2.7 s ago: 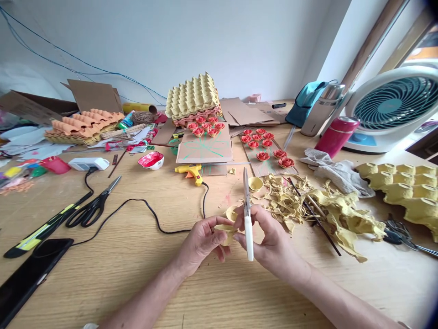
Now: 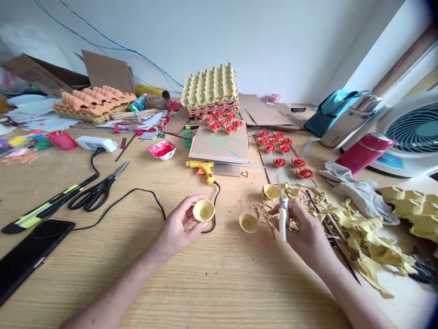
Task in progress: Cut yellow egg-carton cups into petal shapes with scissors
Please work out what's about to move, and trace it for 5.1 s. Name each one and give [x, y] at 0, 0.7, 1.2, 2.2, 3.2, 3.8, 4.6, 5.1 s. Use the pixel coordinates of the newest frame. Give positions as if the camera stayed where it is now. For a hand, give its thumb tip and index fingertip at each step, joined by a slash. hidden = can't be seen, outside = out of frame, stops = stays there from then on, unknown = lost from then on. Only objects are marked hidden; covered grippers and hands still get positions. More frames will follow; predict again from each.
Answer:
white-handled scissors: [283, 208] [266, 209] [283, 206] [271, 227] [266, 242] [262, 245] [260, 244] [252, 247]
yellow egg-carton cup: [203, 211] [207, 215] [206, 214] [205, 223] [223, 232] [219, 230] [224, 225] [223, 228]
left hand: [205, 221]/[206, 201] [210, 225]/[211, 202] [209, 224]/[210, 202] [199, 227]/[216, 211] [216, 221]/[234, 222] [212, 222]/[229, 220] [227, 238]/[225, 212] [231, 240]/[223, 217]
right hand: [276, 220]/[278, 216] [266, 223]/[269, 223] [276, 214]/[281, 215] [267, 235]/[269, 236] [261, 252]/[262, 247] [259, 258]/[260, 252] [259, 254]/[263, 250] [254, 259]/[257, 251]

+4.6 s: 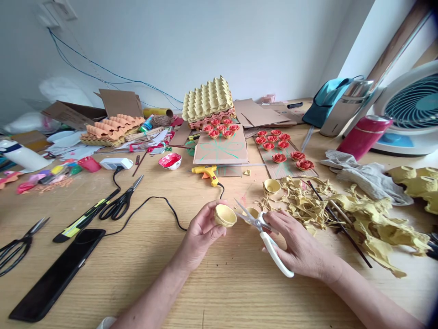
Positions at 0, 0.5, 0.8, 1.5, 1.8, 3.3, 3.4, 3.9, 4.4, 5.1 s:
white-handled scissors: [262, 232] [255, 237] [253, 238] [255, 241] [256, 242] [259, 242] [259, 241] [266, 226] [269, 222] [280, 218]
yellow egg-carton cup: [225, 217] [227, 220] [230, 223] [229, 223] [229, 224] [230, 222] [228, 220] [223, 212] [225, 216] [230, 226]
left hand: [228, 226]/[226, 206] [234, 230]/[225, 211] [238, 233]/[228, 215] [235, 233]/[227, 213] [237, 236]/[228, 215] [233, 233]/[222, 216] [232, 232]/[220, 215] [222, 218]/[218, 203] [222, 222]/[229, 204] [220, 224]/[234, 210]
right hand: [262, 241]/[266, 238] [258, 247]/[260, 240] [257, 249]/[259, 239] [259, 252]/[271, 252] [259, 252]/[274, 256] [262, 251]/[276, 257] [262, 249]/[275, 256] [265, 232]/[278, 242] [263, 231]/[273, 241] [285, 220]/[270, 236]

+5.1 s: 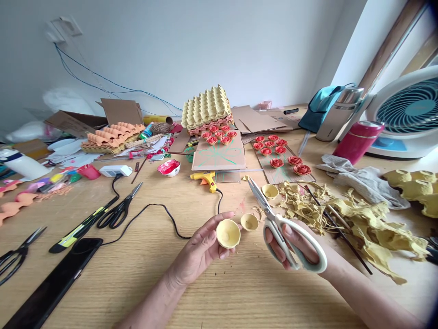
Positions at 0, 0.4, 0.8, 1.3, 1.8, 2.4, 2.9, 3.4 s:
white-handled scissors: [277, 225] [260, 244] [249, 247] [248, 249] [251, 251] [273, 226] [282, 212] [285, 211]
yellow egg-carton cup: [228, 234] [224, 226] [222, 228] [221, 229] [222, 231] [220, 219] [203, 213] [202, 212]
left hand: [218, 232]/[232, 216] [228, 239]/[223, 215] [231, 238]/[219, 219] [225, 237]/[217, 222] [226, 238]/[218, 222] [224, 229]/[219, 209] [204, 220]/[203, 206] [206, 220]/[200, 204]
right hand: [282, 227]/[268, 244] [258, 254]/[268, 258] [253, 260]/[258, 255] [253, 260]/[261, 260] [255, 262]/[266, 266] [265, 235]/[270, 243] [288, 203]/[274, 225] [295, 204]/[278, 227]

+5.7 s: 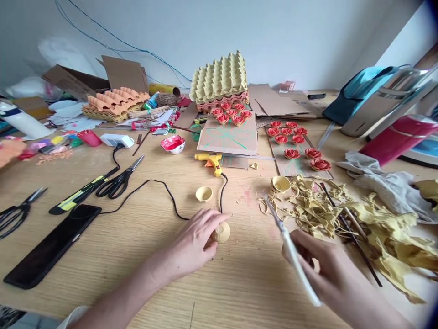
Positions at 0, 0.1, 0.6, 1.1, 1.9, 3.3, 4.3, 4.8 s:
white-handled scissors: hidden [275, 250] [274, 258] [245, 247] [272, 232] [260, 207] stops
yellow egg-carton cup: [221, 232] [220, 232] [216, 239] [216, 238] [219, 232] [237, 227] [210, 200] [200, 190]
left hand: [211, 239]/[231, 219] [212, 241]/[227, 219] [204, 243]/[222, 233] [214, 243]/[217, 235] [214, 239]/[221, 227] [238, 237]/[239, 224] [213, 209]/[211, 195] [200, 195]/[205, 182]

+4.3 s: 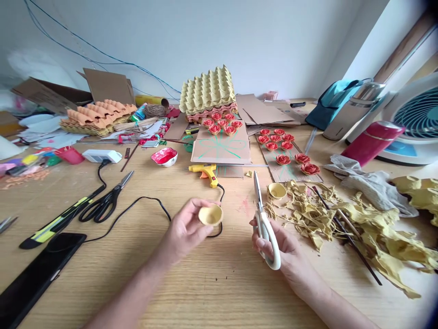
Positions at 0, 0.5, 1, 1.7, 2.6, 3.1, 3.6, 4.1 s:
yellow egg-carton cup: [202, 209] [202, 209] [202, 209] [202, 210] [227, 236] [231, 240] [236, 247] [239, 252]
yellow egg-carton cup: [211, 216] [198, 205] [201, 207] [203, 207] [225, 228] [235, 235] [243, 244] [245, 250]
left hand: [215, 226]/[211, 210] [198, 210]/[203, 196] [201, 213]/[205, 200] [199, 214]/[206, 200] [222, 238]/[231, 218] [236, 249]/[236, 227] [244, 261]/[247, 230] [244, 268]/[250, 239]
right hand: [258, 238]/[252, 229] [258, 240]/[252, 229] [257, 240]/[252, 232] [256, 240]/[252, 232] [251, 249]/[250, 233] [248, 247]/[254, 231] [243, 247]/[251, 233] [250, 245]/[257, 236]

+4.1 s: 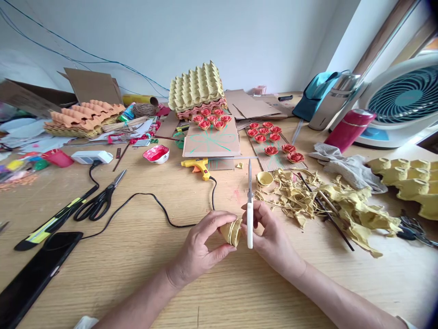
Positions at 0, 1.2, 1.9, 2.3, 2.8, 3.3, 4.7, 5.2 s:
white-handled scissors: [250, 205] [251, 212] [250, 204] [249, 206] [241, 229] [240, 229] [242, 238] [240, 234]
yellow egg-carton cup: [229, 232] [224, 230] [217, 223] [214, 220] [213, 215] [216, 217] stops
yellow egg-carton cup: [235, 231] [228, 224] [240, 210] stops
left hand: [234, 246]/[237, 220] [217, 215]/[235, 228] [211, 211]/[227, 213] [205, 210]/[221, 207] [207, 217]/[221, 209] [209, 218]/[224, 211] [208, 225]/[225, 214] [212, 227]/[222, 210]
right hand: [238, 226]/[245, 218] [235, 234]/[242, 223] [255, 215]/[255, 215] [252, 217]/[255, 216] [245, 240]/[246, 228] [244, 241]/[246, 229] [244, 249]/[256, 247] [244, 244]/[251, 240]

